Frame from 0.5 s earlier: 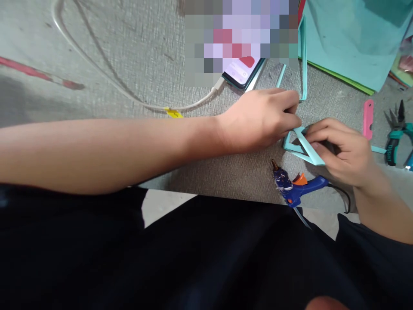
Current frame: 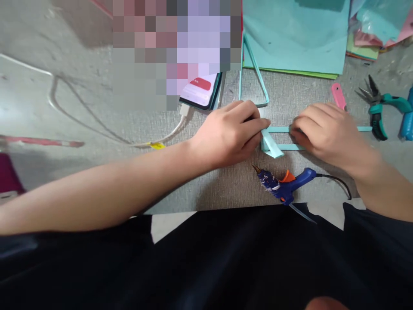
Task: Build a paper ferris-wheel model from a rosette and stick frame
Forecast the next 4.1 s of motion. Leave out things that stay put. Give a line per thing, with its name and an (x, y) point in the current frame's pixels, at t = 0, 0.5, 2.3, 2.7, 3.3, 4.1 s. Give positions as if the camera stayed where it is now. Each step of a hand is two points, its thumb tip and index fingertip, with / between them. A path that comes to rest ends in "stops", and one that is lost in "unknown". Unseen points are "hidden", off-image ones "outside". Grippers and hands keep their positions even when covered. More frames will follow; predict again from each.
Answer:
light blue paper triangle frame: (270, 144) (265, 142) (257, 141) (260, 146) (254, 136) (256, 136)
long light blue paper stick: (297, 147) (300, 146) (305, 149) (326, 151) (268, 145) (270, 146)
long light blue paper stick: (316, 129) (319, 131) (323, 147) stops
dark blue hot glue gun: (283, 186) (283, 186) hidden (377, 98) (288, 146) (280, 138)
left hand: (257, 129)/(270, 127) (256, 131)/(268, 127) (255, 130)/(265, 126) (259, 139)/(269, 133) (254, 134)/(261, 124) (249, 135)/(265, 126)

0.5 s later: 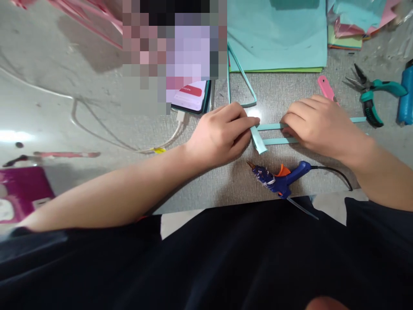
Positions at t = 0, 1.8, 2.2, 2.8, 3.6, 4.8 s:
light blue paper triangle frame: (258, 139) (249, 139) (251, 143) (245, 133) stops
long light blue paper stick: (294, 140) (297, 142) (317, 142) (260, 142) stops
long light blue paper stick: (310, 123) (318, 139) stops
dark blue hot glue gun: (277, 181) hidden (362, 83) (281, 141) (272, 135) (271, 133)
left hand: (247, 129)/(259, 124) (246, 129)/(256, 124) (249, 136)/(257, 129) (245, 132)/(250, 121) (240, 133)/(254, 123) (242, 128)/(252, 123)

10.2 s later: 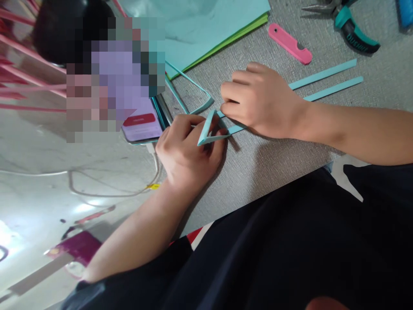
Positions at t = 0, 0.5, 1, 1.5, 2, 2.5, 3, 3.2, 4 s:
light blue paper triangle frame: (212, 129) (210, 128) (211, 128) (210, 127) (213, 130) (219, 138) (208, 155) (214, 151) (207, 173)
light blue paper triangle frame: (189, 91) (189, 91) (189, 91) (189, 91) (189, 91) (189, 91) (189, 91) (188, 83) hidden
long light blue paper stick: (303, 102) (303, 97) (302, 98) (302, 98) (307, 97) (305, 120) (276, 141) (276, 139) (287, 140)
long light blue paper stick: (289, 87) (288, 84) (287, 81) (285, 81) (285, 80) (295, 96) (274, 112) (258, 121) (280, 119)
left hand: (217, 130)/(221, 123) (217, 131)/(221, 121) (219, 131)/(223, 118) (220, 128)/(223, 118) (219, 129)/(224, 119) (220, 135)/(221, 130) (209, 154)/(211, 149) (210, 153)/(214, 149) (116, 258)/(174, 208)
right hand: (223, 100)/(234, 114) (227, 97)/(237, 113) (226, 98)/(235, 112) (217, 100)/(231, 120) (221, 103)/(237, 120) (237, 134)/(237, 132) (237, 147)/(239, 137) (215, 99)/(211, 98) (327, 36)/(335, 45)

